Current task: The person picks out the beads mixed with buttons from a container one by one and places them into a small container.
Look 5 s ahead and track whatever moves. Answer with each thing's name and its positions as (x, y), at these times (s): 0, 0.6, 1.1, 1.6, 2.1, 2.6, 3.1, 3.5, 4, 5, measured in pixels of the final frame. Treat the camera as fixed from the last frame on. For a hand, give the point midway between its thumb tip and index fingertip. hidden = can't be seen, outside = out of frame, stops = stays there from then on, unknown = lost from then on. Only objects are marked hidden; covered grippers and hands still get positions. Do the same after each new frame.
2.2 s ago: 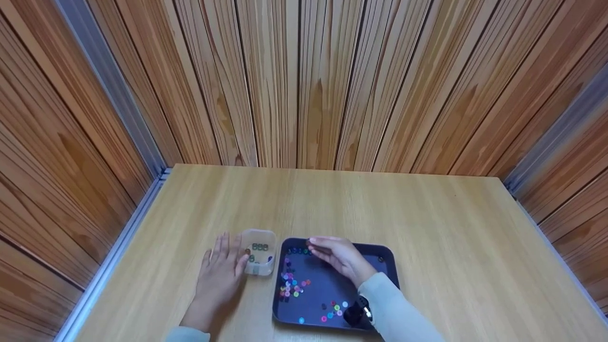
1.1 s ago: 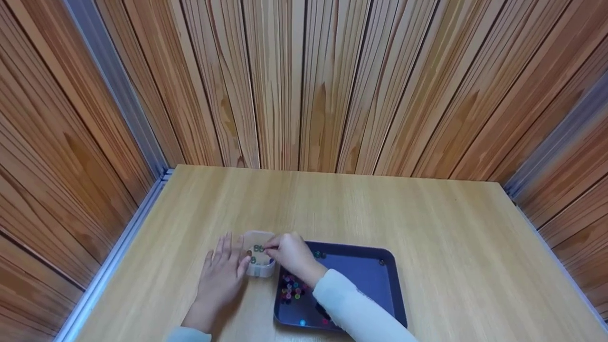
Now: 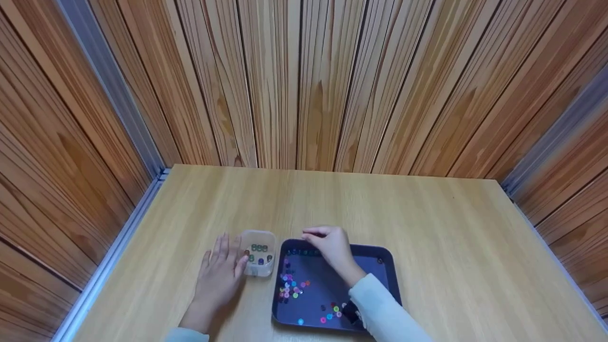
brownish glass bead: (322, 254) (322, 254) (322, 254) (322, 254) (322, 254) (321, 254) (320, 251) (311, 245) (293, 235) (265, 239)
right hand: (307, 233) (325, 236) (328, 244) (326, 250) (325, 253) (323, 256) (323, 251) (318, 243) (300, 235) (268, 239)

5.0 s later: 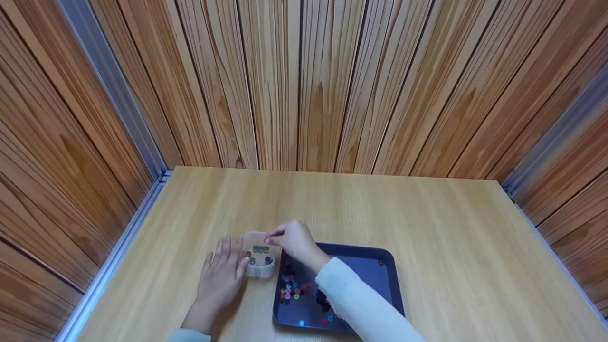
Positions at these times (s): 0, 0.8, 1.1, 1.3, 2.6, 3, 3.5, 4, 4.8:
right hand: (270, 241) (266, 248) (268, 246) (277, 241) (326, 245) (324, 251) (323, 252) (320, 253) (319, 256)

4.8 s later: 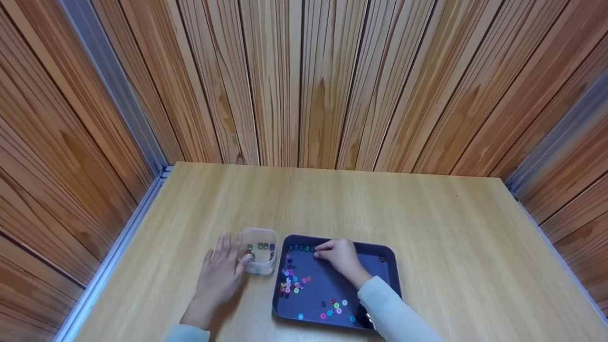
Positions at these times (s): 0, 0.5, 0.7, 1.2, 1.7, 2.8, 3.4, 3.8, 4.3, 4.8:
green glass bead: (315, 250) (317, 242) (314, 238) (306, 232) (285, 232) (258, 244) (260, 247) stops
right hand: (319, 253) (323, 241) (322, 238) (313, 232) (291, 231) (261, 243) (264, 243) (287, 228) (319, 230) (318, 242)

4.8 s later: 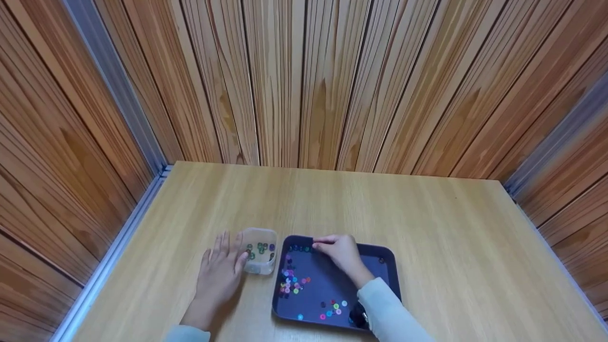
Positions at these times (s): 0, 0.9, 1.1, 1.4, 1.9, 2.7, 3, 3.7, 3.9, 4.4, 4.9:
teal-green glass bead: (311, 249) (311, 249) (310, 249) (309, 250) (305, 244) (289, 238) (278, 241) (266, 246) (265, 248) (259, 256) (259, 256)
right hand: (318, 243) (315, 249) (313, 250) (314, 252) (310, 246) (297, 237) (286, 239) (270, 244) (270, 246) (272, 243) (299, 233)

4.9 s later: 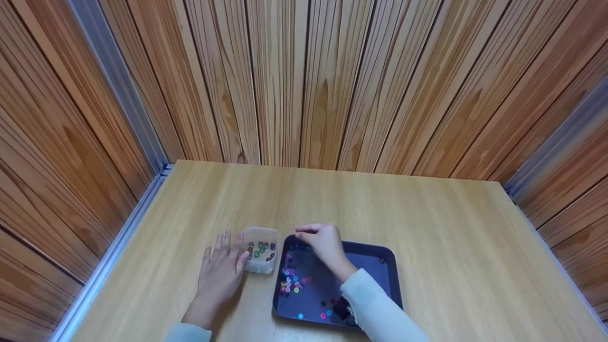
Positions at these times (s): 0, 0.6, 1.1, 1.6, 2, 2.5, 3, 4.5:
green glass bead: (305, 248) (305, 248) (305, 248) (304, 248) (305, 246) (302, 242) (292, 237) (263, 245)
right hand: (300, 232) (312, 244) (310, 249) (309, 250) (310, 248) (309, 241) (299, 236) (266, 248)

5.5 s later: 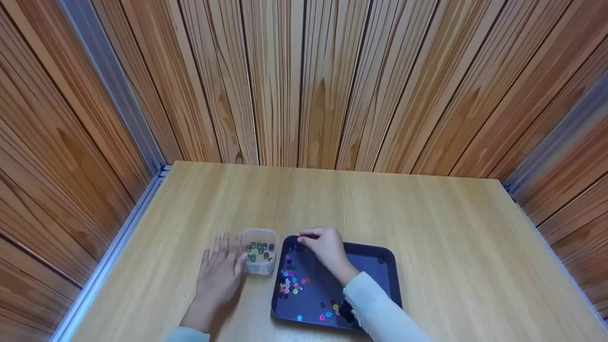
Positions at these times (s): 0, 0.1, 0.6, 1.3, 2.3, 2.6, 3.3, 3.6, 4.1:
dark blue-green glass bead: (299, 248) (299, 248) (299, 248) (299, 248) (298, 249) (298, 249) (295, 245) (289, 245) (264, 247)
right hand: (303, 237) (305, 238) (307, 243) (301, 248) (302, 250) (302, 251) (301, 244) (296, 242) (269, 245)

